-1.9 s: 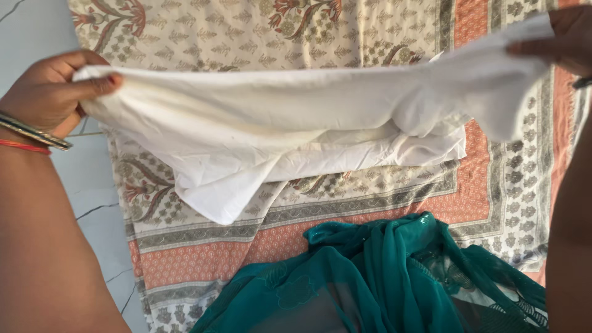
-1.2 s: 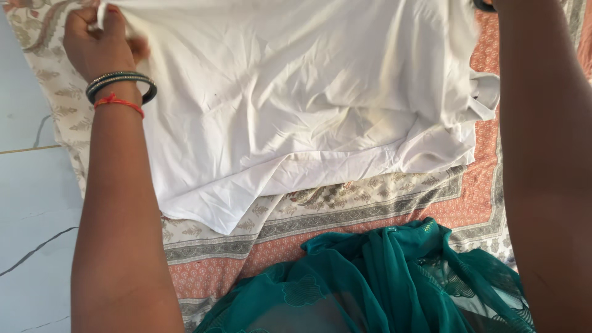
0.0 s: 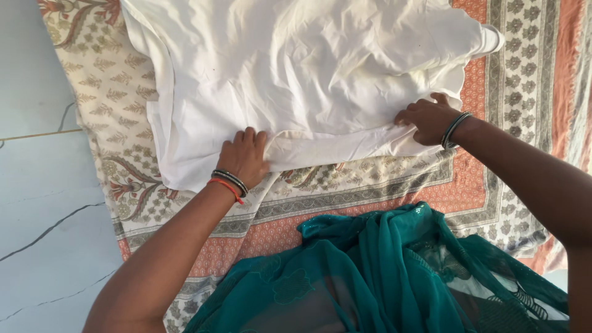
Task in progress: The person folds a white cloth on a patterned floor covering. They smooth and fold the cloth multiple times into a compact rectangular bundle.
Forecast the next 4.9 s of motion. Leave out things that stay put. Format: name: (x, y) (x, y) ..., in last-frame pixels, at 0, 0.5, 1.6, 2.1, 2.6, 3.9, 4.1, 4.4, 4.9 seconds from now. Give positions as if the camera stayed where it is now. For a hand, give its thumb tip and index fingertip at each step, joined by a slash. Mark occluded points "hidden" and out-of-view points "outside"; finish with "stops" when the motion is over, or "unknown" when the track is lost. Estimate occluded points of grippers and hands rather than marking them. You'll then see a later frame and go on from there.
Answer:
white cloth garment: (310, 79) (310, 77) (306, 67) (308, 104) (303, 113) (293, 116) (288, 116) (291, 115) (293, 119)
left hand: (267, 164)/(260, 140) (178, 152)/(178, 145) (195, 163)/(196, 159) (194, 198)/(194, 199) (206, 184)/(206, 173) (303, 142)/(311, 137) (355, 132)/(363, 119) (383, 119)/(391, 98) (367, 110)/(359, 105)
right hand: (421, 134)/(400, 123) (427, 129)/(419, 121) (422, 114)/(419, 103) (439, 147)/(424, 146) (422, 130)/(419, 122) (427, 106)/(439, 83) (434, 92)/(439, 82) (441, 84)/(438, 81) (447, 64)/(445, 55)

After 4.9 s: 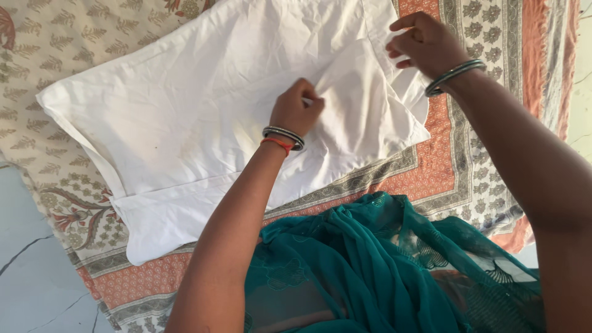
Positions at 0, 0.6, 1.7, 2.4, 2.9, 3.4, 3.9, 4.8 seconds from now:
white cloth garment: (245, 120) (238, 119) (246, 120) (257, 113) (255, 111) (252, 109) (271, 115) (275, 120)
left hand: (321, 100)/(313, 96) (304, 111)/(301, 92) (230, 194)/(224, 176) (152, 216)/(150, 200) (138, 190)/(131, 179) (85, 101)/(65, 75) (88, 99)/(68, 73) (129, 161)/(131, 157)
right hand: (396, 40)/(395, 29) (370, 64)/(374, 52) (382, 120)/(374, 102) (399, 101)/(392, 83) (370, 81)/(370, 65) (363, 5)/outside outside (427, 21)/(424, 21)

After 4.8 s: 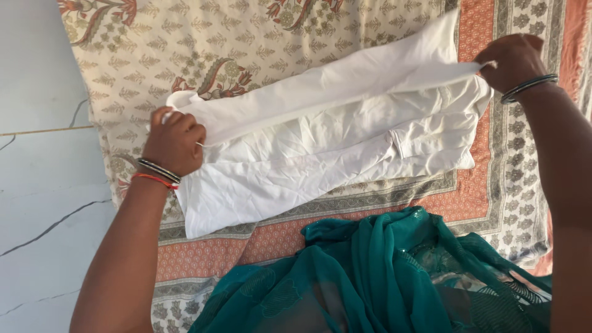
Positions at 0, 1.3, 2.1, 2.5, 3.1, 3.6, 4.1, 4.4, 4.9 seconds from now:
white cloth garment: (328, 131) (320, 143) (320, 137) (318, 140) (329, 142) (338, 138) (339, 128) (343, 124) (347, 125)
left hand: (194, 144)/(197, 142) (232, 139)/(228, 127) (160, 135)/(148, 117) (224, 138)/(227, 113) (327, 138)/(337, 126) (402, 130)/(401, 107) (410, 133)/(399, 124) (405, 122)/(396, 119) (384, 105)/(376, 109)
right hand: (481, 67)/(478, 67) (409, 84)/(400, 66) (413, 57)/(412, 49) (437, 64)/(430, 52) (424, 113)/(421, 88) (416, 130)/(411, 113) (460, 113)/(452, 108) (455, 98)/(447, 93) (431, 71)/(440, 78)

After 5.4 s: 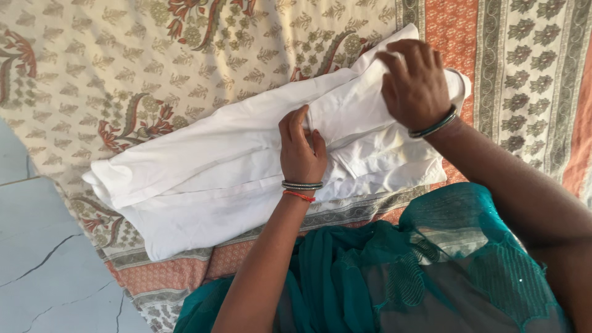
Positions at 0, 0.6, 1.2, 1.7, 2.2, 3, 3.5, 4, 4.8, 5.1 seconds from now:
white cloth garment: (278, 148) (280, 161) (275, 156) (260, 166) (264, 165) (272, 152) (273, 141) (268, 131) stops
left hand: (314, 132)/(306, 106) (174, 191)/(166, 167) (159, 213)/(160, 206) (184, 194)/(174, 179) (246, 197)/(240, 175) (193, 233)/(202, 217) (138, 199)/(139, 192) (132, 181)/(127, 176) (129, 190)/(123, 181) (217, 177)/(215, 160)
right hand: (387, 73)/(380, 54) (291, 159)/(278, 146) (278, 162)/(269, 156) (358, 89)/(350, 77) (370, 107)/(367, 100) (403, 182)/(392, 169) (416, 114)/(415, 107) (410, 90)/(416, 75) (394, 53)/(402, 45) (392, 39)/(399, 36)

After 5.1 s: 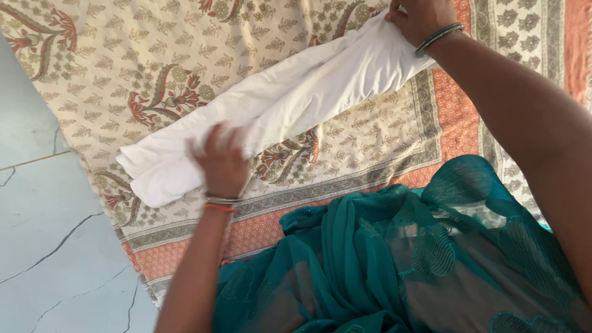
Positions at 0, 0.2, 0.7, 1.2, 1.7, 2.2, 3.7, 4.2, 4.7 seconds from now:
white cloth garment: (287, 100) (287, 99) (290, 98) (286, 102) (290, 103) (289, 103) (306, 96) stops
left hand: (240, 149)/(239, 130) (324, 136)/(328, 108) (329, 123)/(327, 93) (214, 141)/(202, 120) (180, 147)/(168, 127) (182, 148)/(166, 128) (220, 142)/(211, 121) (166, 160)/(145, 143) (167, 158)/(135, 159)
right hand: (391, 16)/(396, 13) (391, 23)/(396, 19) (363, 81)/(358, 53) (388, 55)/(379, 30) (402, 49)/outside (403, 45)/(422, 14) (381, 75)/(376, 44) (376, 72)/(370, 41) (255, 119)/(237, 107)

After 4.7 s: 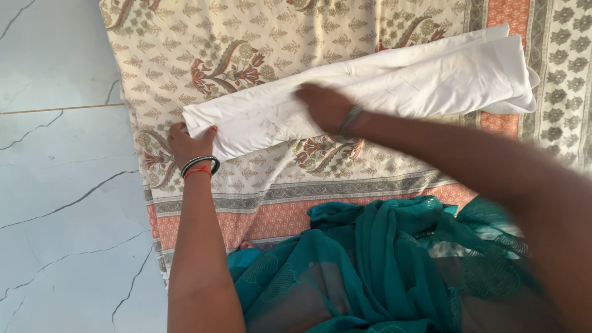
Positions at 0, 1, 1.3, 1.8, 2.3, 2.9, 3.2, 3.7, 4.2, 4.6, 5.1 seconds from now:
white cloth garment: (356, 93) (381, 86) (378, 87) (380, 88) (386, 85) (394, 84) stops
left hand: (214, 129)/(183, 125) (212, 104)/(204, 89) (257, 129)/(253, 110) (263, 134)/(258, 111) (257, 120)/(242, 108) (287, 122)/(280, 103) (294, 124)/(283, 99) (296, 124)/(272, 103) (292, 120)/(281, 98) (279, 118)/(258, 101) (288, 116)/(267, 105)
right hand: (309, 106)/(294, 91) (269, 89)/(257, 104) (266, 93)/(262, 112) (267, 118)/(265, 97) (275, 116)/(272, 104) (291, 91)/(287, 105) (294, 102)/(290, 80) (295, 117)/(280, 87) (292, 114)/(281, 86) (293, 116)/(284, 93) (296, 112)/(294, 95)

